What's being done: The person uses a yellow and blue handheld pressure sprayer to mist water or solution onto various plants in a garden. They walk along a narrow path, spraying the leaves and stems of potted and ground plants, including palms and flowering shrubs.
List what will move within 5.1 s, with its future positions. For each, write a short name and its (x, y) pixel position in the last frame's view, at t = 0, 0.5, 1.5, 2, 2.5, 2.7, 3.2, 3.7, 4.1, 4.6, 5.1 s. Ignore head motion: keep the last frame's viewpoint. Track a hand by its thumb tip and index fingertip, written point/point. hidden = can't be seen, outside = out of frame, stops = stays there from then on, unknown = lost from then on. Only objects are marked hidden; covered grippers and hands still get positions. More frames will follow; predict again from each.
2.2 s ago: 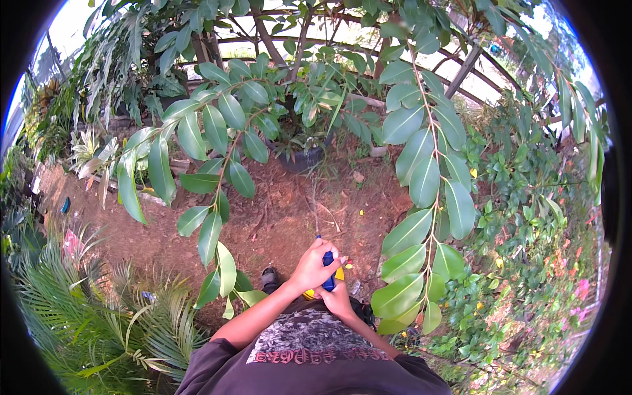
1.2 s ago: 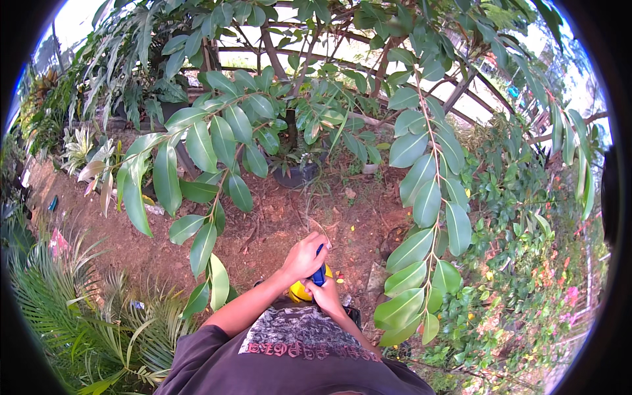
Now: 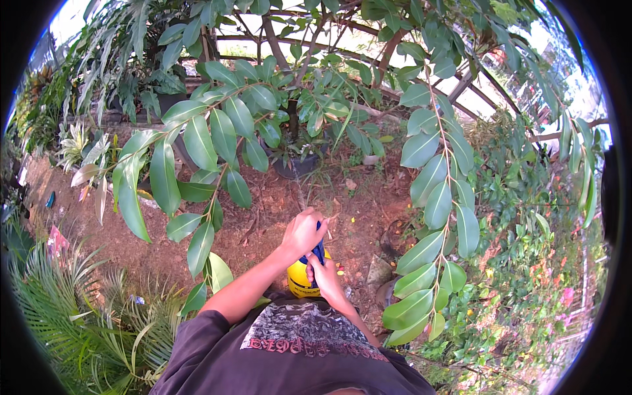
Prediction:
yellow and blue pressure sprayer: (310, 271) (298, 260) (271, 255) (275, 257) (285, 262) (298, 264) (318, 271) (319, 274) (312, 272) (313, 271) (320, 268)
left hand: (327, 222)/(320, 223) (315, 219)/(310, 222) (285, 223)/(279, 223) (292, 228)/(285, 227) (305, 232)/(298, 230) (314, 235)/(308, 231) (335, 236)/(326, 240) (346, 240)/(330, 243) (323, 249)/(315, 251) (331, 242)/(318, 246) (346, 234)/(334, 235)
right hand: (309, 252)/(309, 266) (294, 251)/(295, 264) (265, 246)/(266, 258) (270, 247)/(271, 260) (282, 248)/(281, 260) (289, 254)/(289, 267) (309, 269)/(312, 284) (310, 274)/(315, 289) (302, 272)/(306, 284) (302, 270)/(307, 284) (312, 263)/(313, 278)

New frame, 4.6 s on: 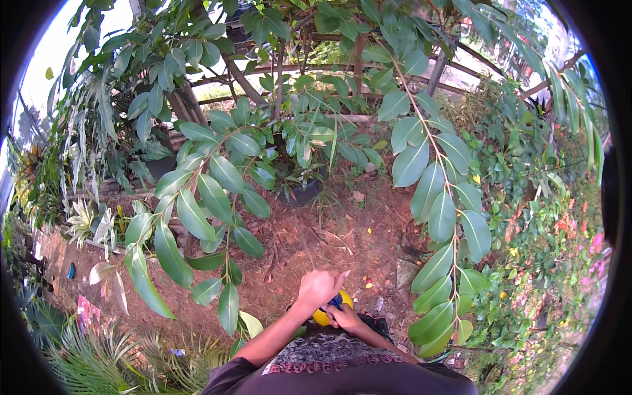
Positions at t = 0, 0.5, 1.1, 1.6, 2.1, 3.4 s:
left hand: (344, 275)/(333, 281) (356, 266)/(344, 269) (362, 244)/(344, 249) (356, 281)/(345, 281) (327, 246)/(317, 253) (348, 269)/(337, 269)
right hand: (323, 305)/(331, 317) (331, 297)/(335, 311) (331, 304)/(336, 316) (330, 301)/(334, 311) (320, 297)/(325, 307) (336, 283)/(331, 298)

